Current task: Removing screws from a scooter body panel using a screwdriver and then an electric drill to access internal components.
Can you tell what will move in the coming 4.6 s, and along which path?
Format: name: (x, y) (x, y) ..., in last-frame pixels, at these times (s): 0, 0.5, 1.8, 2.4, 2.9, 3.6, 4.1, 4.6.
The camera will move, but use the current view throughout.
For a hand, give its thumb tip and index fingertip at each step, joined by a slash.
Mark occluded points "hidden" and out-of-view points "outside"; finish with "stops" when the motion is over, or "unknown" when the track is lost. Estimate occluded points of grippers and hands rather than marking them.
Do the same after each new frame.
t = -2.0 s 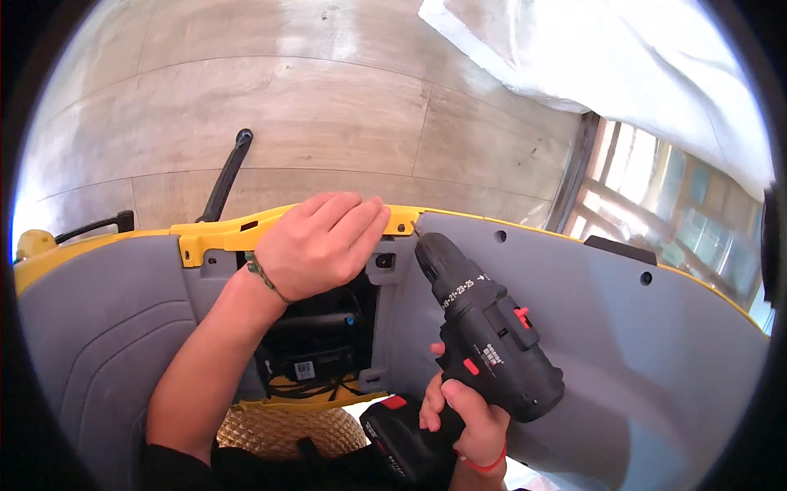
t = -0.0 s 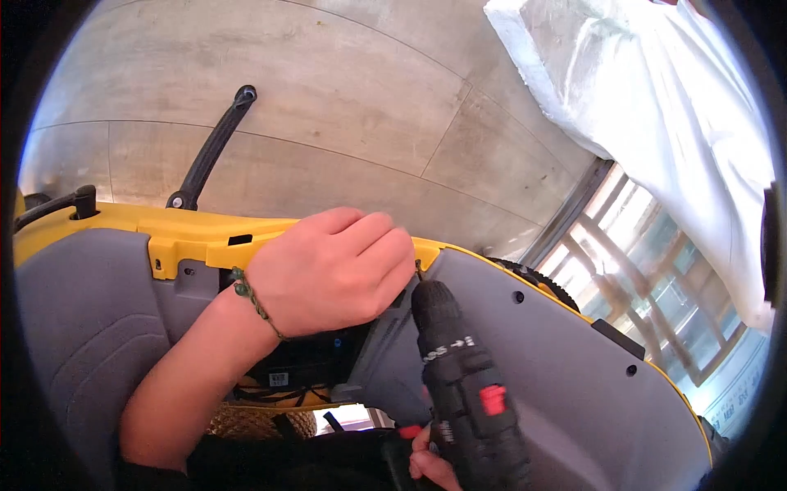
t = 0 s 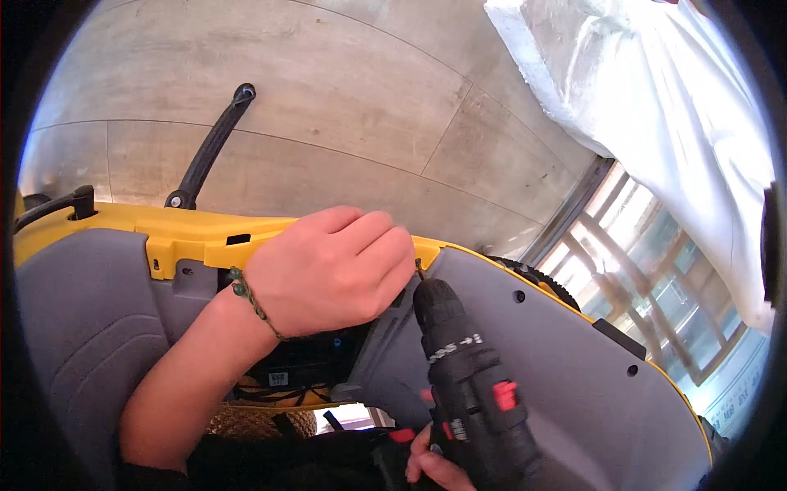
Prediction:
black cordless drill with red switches: (477, 403) (491, 396) (508, 391) (517, 393) (513, 400) (520, 392) (509, 403) (474, 390)
left hand: (377, 273)/(393, 251) (376, 273)/(393, 248) (369, 263)/(376, 237) (368, 269)/(378, 238) (373, 270)/(381, 239) (377, 265)/(381, 239) (372, 261)/(384, 237) (374, 242)/(393, 223)
right hand: (400, 446)/(402, 430) (440, 458)/(422, 406) (478, 428)/(444, 394) (481, 438)/(446, 406) (476, 441)/(441, 407) (473, 435)/(437, 395) (477, 429)/(441, 381) (458, 432)/(425, 386)

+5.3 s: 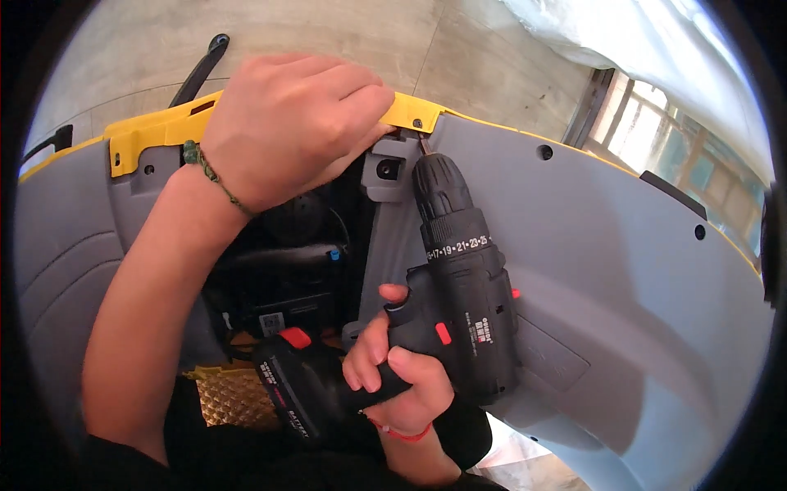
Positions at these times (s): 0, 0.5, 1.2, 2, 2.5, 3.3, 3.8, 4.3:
black cordless drill with red switches: (465, 307) (446, 310) (453, 338) (491, 296) (472, 294) (433, 297) (420, 299) (448, 451)
left hand: (363, 125)/(375, 96) (356, 118)/(371, 90) (352, 127)/(381, 97) (349, 120)/(370, 88) (359, 124)/(360, 103) (354, 122)/(356, 98) (351, 118)/(365, 95) (297, 133)/(312, 84)
right hand: (402, 356)/(385, 281) (387, 368)/(369, 273) (397, 402)/(369, 307) (444, 354)/(411, 295) (360, 333)/(376, 259) (361, 335)/(363, 252) (327, 329)/(346, 252) (381, 479)/(385, 422)

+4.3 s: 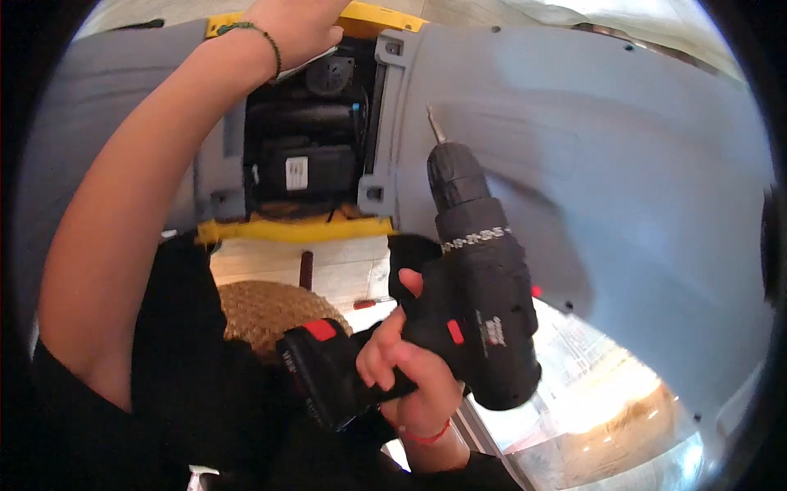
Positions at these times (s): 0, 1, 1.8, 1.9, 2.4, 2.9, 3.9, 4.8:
black cordless drill with red switches: (482, 301) outside (608, 248) (596, 147) (581, 43) (536, 52) (530, 73) (516, 33)
left hand: (329, 26)/(339, 2) (225, 455)/(198, 441) (184, 383)/(173, 370) (193, 396)/(184, 385) (142, 420)/(141, 409) (403, 61)/(390, 65) (353, 31)/(350, 31) (363, 23)/(359, 29)
right hand: (395, 349)/(401, 270) outside (541, 311)/(531, 256) (541, 199)/(528, 167) (558, 88)/(554, 100) (510, 94)/(505, 90) (512, 109)/(494, 104) (495, 63)/(480, 73)

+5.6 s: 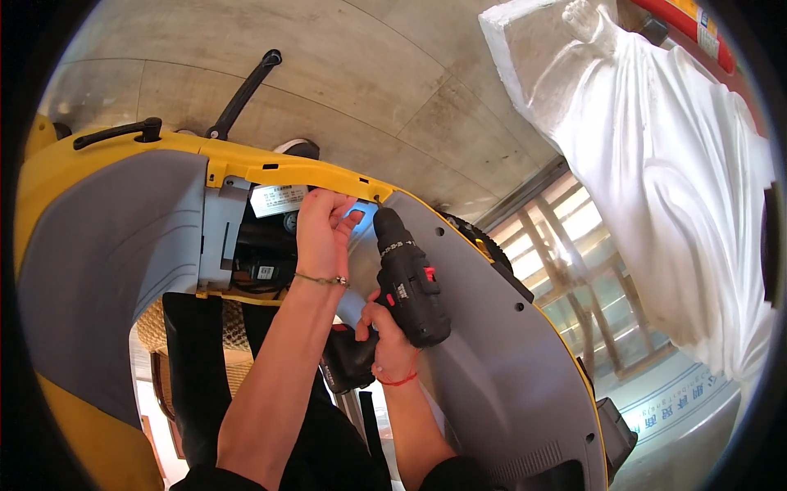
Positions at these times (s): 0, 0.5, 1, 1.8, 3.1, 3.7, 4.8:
black cordless drill with red switches: (409, 288) (408, 294) (405, 292) (409, 285) (388, 379) (328, 481) (316, 465)
red-handled screwdriver: hidden hidden hidden hidden hidden (340, 436) (286, 309)
left hand: (334, 189)/(340, 182) (340, 194)/(337, 188) (339, 192)/(338, 187) (320, 193)/(331, 184) (344, 366)/(355, 361) (316, 473)/(339, 453) (309, 467)/(311, 450)
right hand: (368, 311)/(368, 301) (366, 314)/(368, 301) (364, 312)/(367, 304) (367, 306)/(367, 290) (352, 383)/(363, 366) (303, 464)/(346, 465) (275, 301)/(273, 299)

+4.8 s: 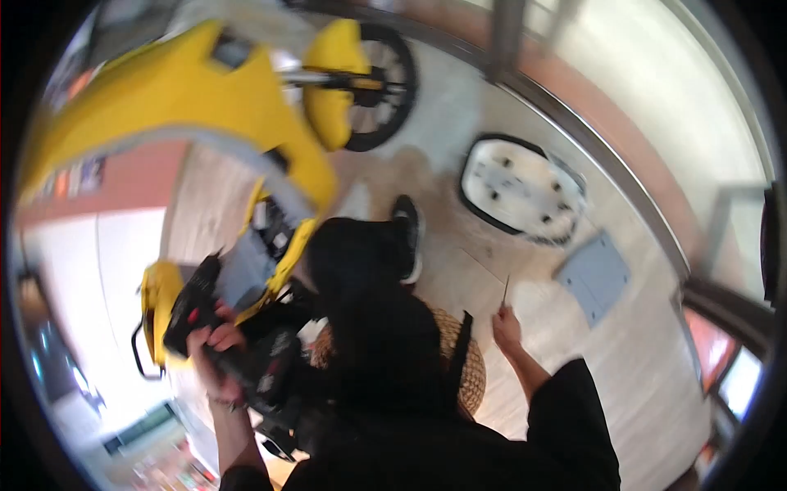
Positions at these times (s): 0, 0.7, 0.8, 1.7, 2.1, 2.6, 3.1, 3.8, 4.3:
black cordless drill with red switches: (197, 309) (201, 310) (203, 301) (209, 241) (211, 246) (222, 236) (241, 167) (241, 160) (246, 157)
red-handled screwdriver: (503, 306) (233, 277) (235, 270) (251, 215) (275, 209) (272, 213) (272, 213) (280, 208) (276, 207)
left hand: (202, 331)/(214, 301) (215, 324)/(212, 308) (215, 315)/(212, 300) (211, 250)/(218, 243) (213, 255)/(220, 245) (226, 244)/(231, 235) (235, 213)/(242, 203) (275, 216)/(281, 226) (271, 214)/(278, 222)
right hand: (493, 312)/(498, 313) (259, 288)/(257, 284) (256, 280)/(254, 277) (254, 247)/(253, 225) (269, 245)/(276, 228) (245, 245)/(255, 219) (243, 190)/(251, 183) (249, 176)/(252, 177) (254, 174)/(257, 173)

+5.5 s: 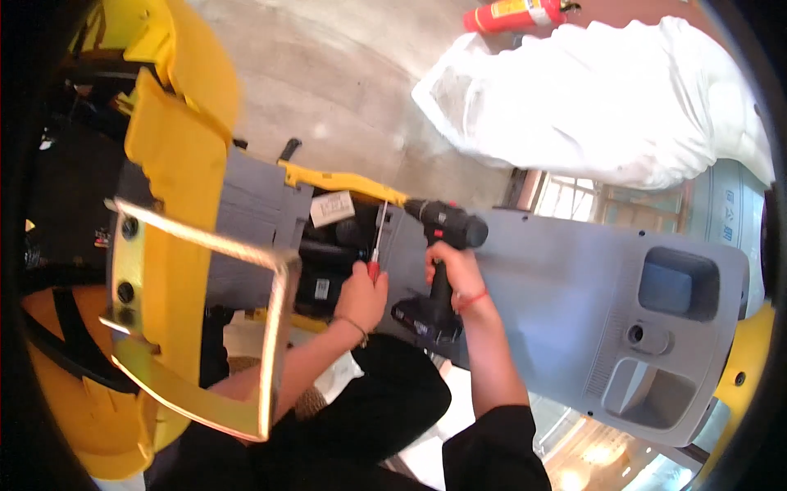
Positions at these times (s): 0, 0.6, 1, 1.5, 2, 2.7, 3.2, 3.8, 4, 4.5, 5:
black cordless drill with red switches: (449, 225) (454, 223) (457, 224) (457, 225) (455, 228) (457, 207) (457, 207) (451, 212) (452, 215) (454, 222) (454, 215)
red-handled screwdriver: (374, 260) (364, 235) (351, 229) (349, 221) (373, 226) stops
left hand: (386, 277)/(366, 282) (373, 256)/(358, 260) (346, 257)/(331, 247) (345, 245)/(333, 231) (377, 249)/(363, 246) stops
right hand: (431, 252)/(431, 256) (438, 248)/(439, 252) (440, 248)/(441, 252) (439, 250)/(440, 254) (438, 252)/(439, 255) (447, 230)/(444, 235) (443, 234)/(441, 235) (432, 242)/(435, 243) (432, 239)/(432, 242) (431, 231)/(430, 238) (430, 238)/(436, 240)

